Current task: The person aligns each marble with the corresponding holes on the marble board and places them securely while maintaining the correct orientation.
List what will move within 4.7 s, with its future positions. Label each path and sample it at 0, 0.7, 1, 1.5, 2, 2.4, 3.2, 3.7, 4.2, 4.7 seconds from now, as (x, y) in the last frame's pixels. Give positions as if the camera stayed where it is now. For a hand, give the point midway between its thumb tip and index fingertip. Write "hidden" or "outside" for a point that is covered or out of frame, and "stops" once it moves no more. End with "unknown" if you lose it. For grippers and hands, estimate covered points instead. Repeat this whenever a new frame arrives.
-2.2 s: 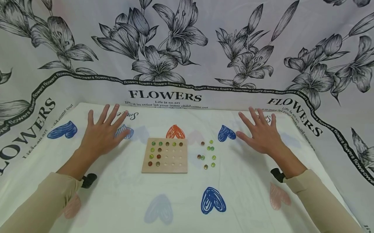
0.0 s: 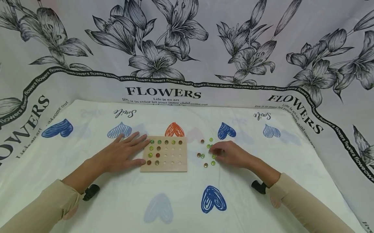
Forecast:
yellow-green glass marble: (214, 156) (209, 154) (199, 152) (183, 159) (180, 162) stops
green glass marble: (212, 147) (212, 147) (212, 147) (212, 147) (212, 147) (212, 147) (212, 147) (212, 147) (212, 146) (204, 140)
right hand: (208, 156) (203, 153) (193, 152) (178, 160) (174, 163) (178, 158) (209, 140) (208, 146) (207, 146) (200, 140)

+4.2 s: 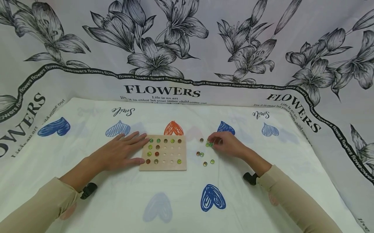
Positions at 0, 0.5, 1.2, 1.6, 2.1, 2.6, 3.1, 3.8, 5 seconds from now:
green glass marble: (211, 144) (204, 138) (184, 151) (180, 154) stops
right hand: (206, 145) (199, 139) (178, 151) (174, 154) (174, 154) (195, 133) (208, 131) (207, 137) (199, 135)

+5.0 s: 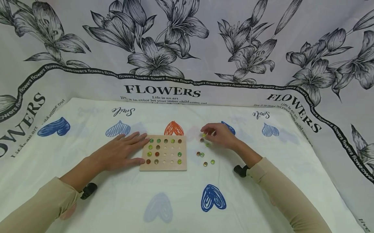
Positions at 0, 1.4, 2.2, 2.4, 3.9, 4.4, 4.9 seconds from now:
lime-green glass marble: (204, 136) (180, 147) stops
light green glass marble: (208, 145) (208, 145) (208, 145) (208, 145) (209, 145) (203, 143) (190, 147)
right hand: (199, 136) (174, 147) (193, 134) (199, 135) (204, 145) (198, 144) (185, 147)

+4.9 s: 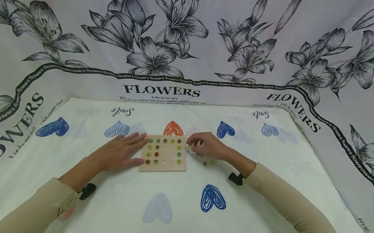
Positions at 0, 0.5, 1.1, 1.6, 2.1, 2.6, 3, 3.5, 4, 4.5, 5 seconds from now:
light green glass marble: (190, 148) (180, 151) (173, 157) (171, 161) stops
brown glass marble: (201, 140) (201, 140) (201, 140) (201, 140) (201, 140) (201, 140) (201, 139) (202, 139) (197, 139) (184, 142) (174, 151)
right hand: (184, 148) (174, 152) (167, 158) (166, 161) (168, 157) (189, 138) (194, 140) (196, 140) (191, 140) (179, 143) (168, 151)

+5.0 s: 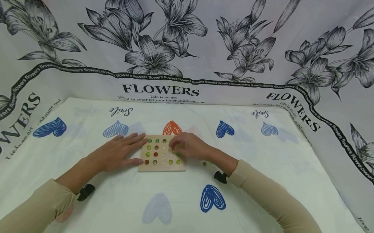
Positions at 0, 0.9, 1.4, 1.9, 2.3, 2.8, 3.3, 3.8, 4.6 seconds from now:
teal glass marble: (201, 154) (201, 154) (201, 154) (201, 154) (201, 154) (201, 154) (201, 153) (195, 148) (178, 144)
right hand: (167, 151) (169, 149) (187, 140) (197, 147) (200, 152) (196, 155) (195, 153) (190, 147) (173, 145)

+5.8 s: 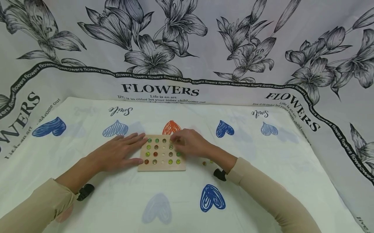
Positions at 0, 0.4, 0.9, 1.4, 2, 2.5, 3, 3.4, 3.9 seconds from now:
pale green glass marble: (212, 161) (212, 161) (212, 161) (212, 161) (211, 161) (201, 154) (184, 150) (174, 153) (164, 159)
right hand: (168, 145) (177, 146) (198, 153) (206, 161) (205, 162) (195, 154) (178, 151) (168, 153) (158, 159)

